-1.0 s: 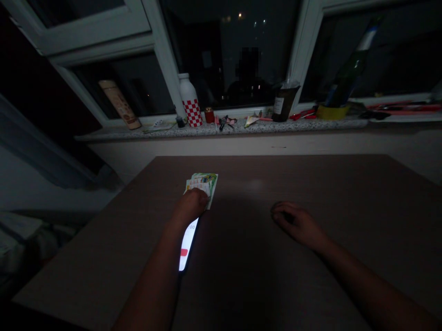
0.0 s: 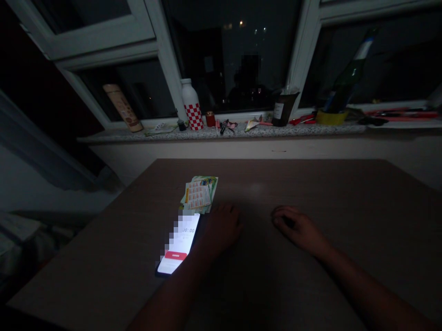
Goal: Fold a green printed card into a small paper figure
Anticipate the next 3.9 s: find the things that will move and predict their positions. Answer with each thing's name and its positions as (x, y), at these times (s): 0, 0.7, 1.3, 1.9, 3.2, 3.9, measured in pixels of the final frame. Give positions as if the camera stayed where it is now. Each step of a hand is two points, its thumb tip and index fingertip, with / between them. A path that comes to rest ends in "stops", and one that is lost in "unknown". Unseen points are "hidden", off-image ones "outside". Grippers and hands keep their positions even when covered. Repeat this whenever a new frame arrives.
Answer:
green printed card: (198, 196) (200, 193) (200, 195) (203, 189) (273, 224) (269, 225)
left hand: (242, 225)/(240, 212) (208, 209)/(205, 196) (207, 208)/(204, 198) (205, 193)/(206, 195) (268, 217)/(266, 213) (260, 218)/(260, 216)
right hand: (277, 220)/(273, 220) (276, 220)/(273, 222) (277, 220)/(273, 221) (277, 219)/(272, 219) (274, 216)/(273, 211) (274, 220)/(273, 213)

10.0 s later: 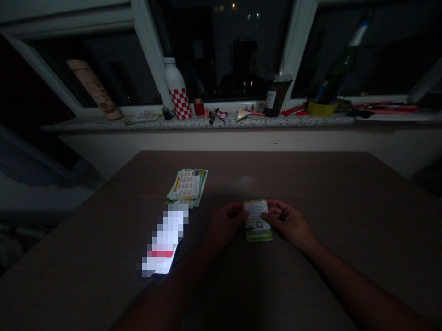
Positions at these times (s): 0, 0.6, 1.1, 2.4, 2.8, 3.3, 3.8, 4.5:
left hand: (249, 213)/(249, 209) (249, 213)/(239, 207) (249, 213)/(238, 209) stops
right hand: (263, 215)/(262, 206) (263, 215)/(263, 205) (263, 215)/(263, 205) (265, 215)/(264, 202) (270, 210)/(270, 201) (263, 224)/(258, 209) (265, 232)/(258, 210) (267, 241)/(261, 207)

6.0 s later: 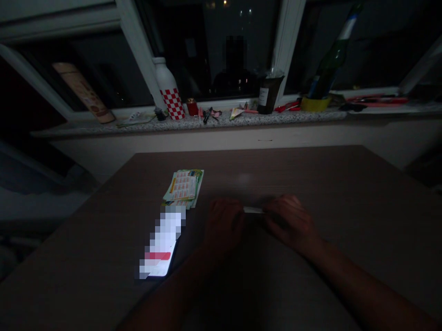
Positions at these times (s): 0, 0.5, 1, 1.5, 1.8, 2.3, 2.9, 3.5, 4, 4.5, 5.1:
left hand: (243, 214)/(244, 213) (249, 219)/(251, 217) (252, 220)/(253, 219) (252, 224)/(253, 222) (252, 226)/(253, 224) (249, 224)/(250, 222) (230, 213)/(231, 213) (239, 219)/(240, 219) (247, 224)/(248, 223) (247, 226)/(250, 223) (243, 223)/(245, 221)
right hand: (268, 217)/(263, 211) (262, 221)/(257, 217) (261, 222)/(257, 219) (260, 225)/(255, 222) (259, 227)/(254, 225) (262, 225)/(260, 225) (272, 214)/(271, 214) (264, 220)/(261, 218) (261, 226)/(259, 224) (260, 224)/(260, 226) (274, 216)/(276, 219)

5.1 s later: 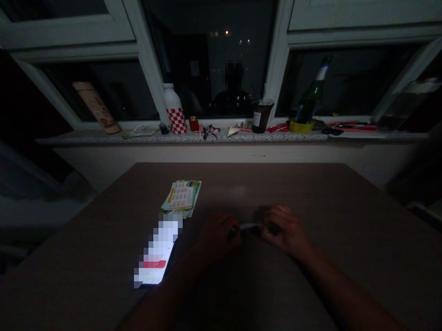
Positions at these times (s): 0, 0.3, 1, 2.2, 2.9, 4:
left hand: (237, 231)/(238, 230) (232, 230)/(233, 228) (237, 233)/(239, 228) (225, 224)/(226, 223) (239, 233)/(240, 231) (237, 229)/(238, 227)
right hand: (264, 226)/(266, 228) (266, 225)/(268, 228) (258, 233)/(255, 232) (264, 228)/(263, 230) (256, 235)/(253, 231) (261, 229)/(262, 230)

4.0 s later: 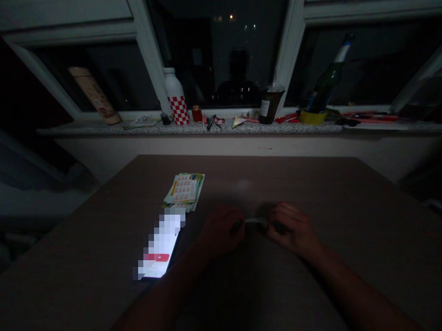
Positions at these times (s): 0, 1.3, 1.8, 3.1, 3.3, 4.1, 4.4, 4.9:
green printed card: (255, 222) (269, 221) (260, 218) (255, 215) (257, 212) (259, 216) (246, 224) (250, 229)
left hand: (243, 225)/(244, 222) (230, 217)/(231, 216) (245, 223)/(245, 221) (249, 235)/(251, 225) (247, 230)/(246, 221) (249, 232)/(248, 224) (249, 233)/(247, 211) (249, 227)/(248, 226)
right hand: (269, 225)/(269, 226) (276, 222)/(277, 224) (273, 223)/(272, 216) (264, 232)/(258, 225) (270, 226)/(266, 224) (272, 224)/(269, 218) (264, 234)/(257, 226) (262, 227)/(258, 224)

